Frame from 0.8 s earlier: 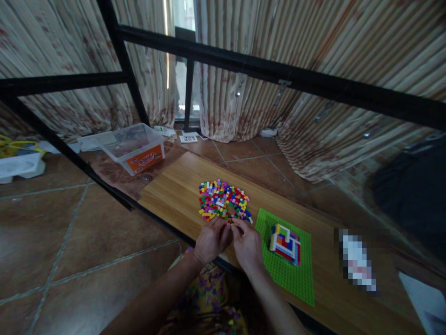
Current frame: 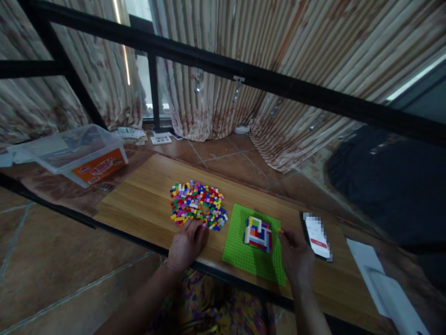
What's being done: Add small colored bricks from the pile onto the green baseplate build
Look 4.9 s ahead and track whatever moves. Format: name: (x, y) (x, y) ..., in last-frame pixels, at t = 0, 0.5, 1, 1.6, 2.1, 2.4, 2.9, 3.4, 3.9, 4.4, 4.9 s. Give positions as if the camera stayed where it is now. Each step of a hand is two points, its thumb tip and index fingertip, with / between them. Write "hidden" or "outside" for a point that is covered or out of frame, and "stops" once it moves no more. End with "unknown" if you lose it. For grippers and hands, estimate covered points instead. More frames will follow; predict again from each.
small yellow brick: (281, 230) (263, 221) (262, 222) (262, 221) hidden hidden hidden hidden hidden hidden hidden
long red brick: hidden hidden hidden hidden hidden hidden hidden hidden (213, 199) (219, 199) (265, 235)
right hand: (280, 232)/(280, 231) (265, 223)/(264, 221) (264, 222)/(262, 221) (263, 223)/(261, 222) (261, 217)/(258, 213) (226, 212)/(223, 209) (218, 192)/(215, 191) (213, 194)/(212, 194) (211, 198)/(211, 201) (216, 197)/(214, 198) (268, 235)/(263, 231)

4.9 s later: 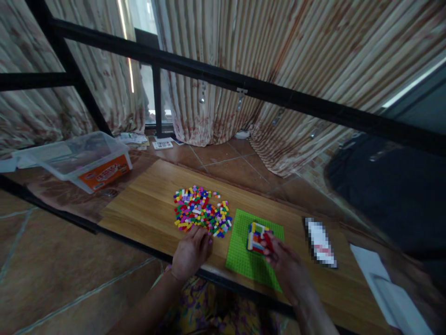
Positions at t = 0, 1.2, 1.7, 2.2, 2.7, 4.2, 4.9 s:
right hand: (272, 241)/(267, 237) (270, 234)/(271, 230) (270, 237)/(269, 231) (271, 238)/(268, 231) (277, 239)/(274, 231) (231, 206)/(226, 202) (227, 210)/(223, 210)

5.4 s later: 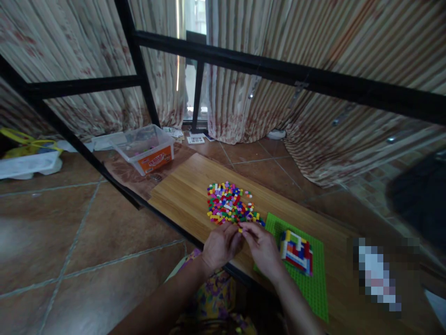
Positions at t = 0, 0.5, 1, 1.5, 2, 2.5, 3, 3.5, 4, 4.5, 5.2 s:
small yellow brick: (240, 230) (239, 231) (240, 228) (273, 233) (313, 245) (304, 240) (303, 240) hidden hidden hidden hidden
right hand: (245, 232)/(237, 226) (246, 229)/(240, 226) (246, 228)/(241, 223) (275, 235)/(270, 230) (317, 247)/(311, 243) (310, 243)/(299, 241) (309, 243)/(299, 242) (312, 240)/(308, 238) (307, 238)/(303, 239) (308, 236)/(303, 235) (254, 226)/(249, 225)

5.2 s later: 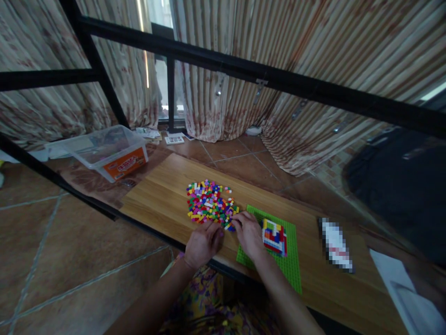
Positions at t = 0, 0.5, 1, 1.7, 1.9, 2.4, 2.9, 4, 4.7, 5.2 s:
small green brick: hidden hidden hidden hidden hidden hidden (224, 222) (227, 234) (226, 232) (248, 234)
left hand: (220, 233)/(223, 232) (221, 232)/(223, 231) (221, 231)/(223, 229) (221, 232)/(222, 230) (221, 231)/(223, 231) (221, 233)/(223, 233) (221, 233)/(223, 233) (223, 239)/(228, 233) (222, 237)/(221, 243) (223, 239)/(222, 243)
right hand: (234, 220)/(230, 220) (285, 230)/(280, 226) (288, 228)/(283, 226) (286, 227)/(281, 227) (287, 229)/(283, 227) (239, 228)/(234, 225) (228, 224)/(226, 223) (230, 234)/(230, 230) (230, 233)/(228, 230) (287, 241)/(286, 238)

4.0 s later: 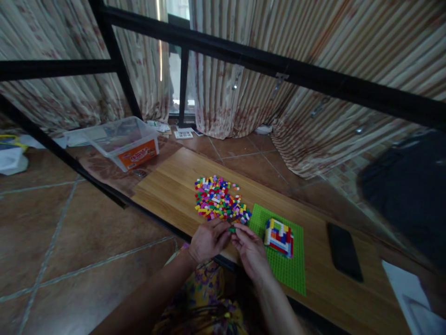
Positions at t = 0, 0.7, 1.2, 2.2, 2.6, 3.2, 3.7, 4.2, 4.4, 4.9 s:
small green brick: (233, 230) (233, 227) (254, 232) (296, 241) (296, 237) (293, 232) (292, 230) hidden hidden hidden
small green brick: (231, 230) (229, 227) (229, 230) (229, 229) (229, 228) (230, 228) (231, 228) (230, 228) (230, 226) (244, 226)
left hand: (230, 233)/(234, 229) (228, 232)/(227, 237) (229, 233)/(228, 238) (230, 233)/(230, 233) stops
right hand: (237, 229)/(237, 225) (236, 229)/(235, 225) (294, 242)/(293, 239) (300, 243)/(297, 240) (298, 239)/(297, 237) (294, 233)/(296, 232) (293, 232)/(292, 229) (250, 234)/(248, 228) (231, 231)/(230, 225) (249, 232)/(244, 228)

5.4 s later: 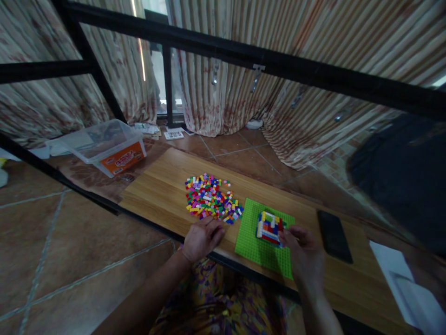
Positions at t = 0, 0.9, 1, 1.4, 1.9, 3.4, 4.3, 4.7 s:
small green brick: (251, 223) (278, 223) (278, 223) hidden hidden hidden hidden hidden
right hand: (282, 229)/(288, 229) (283, 226)/(276, 219) (282, 225)/(275, 217) (280, 222)/(272, 211) (281, 221)/(274, 210) (256, 210)/(252, 206) (248, 205)/(246, 204) (282, 221)/(281, 220)

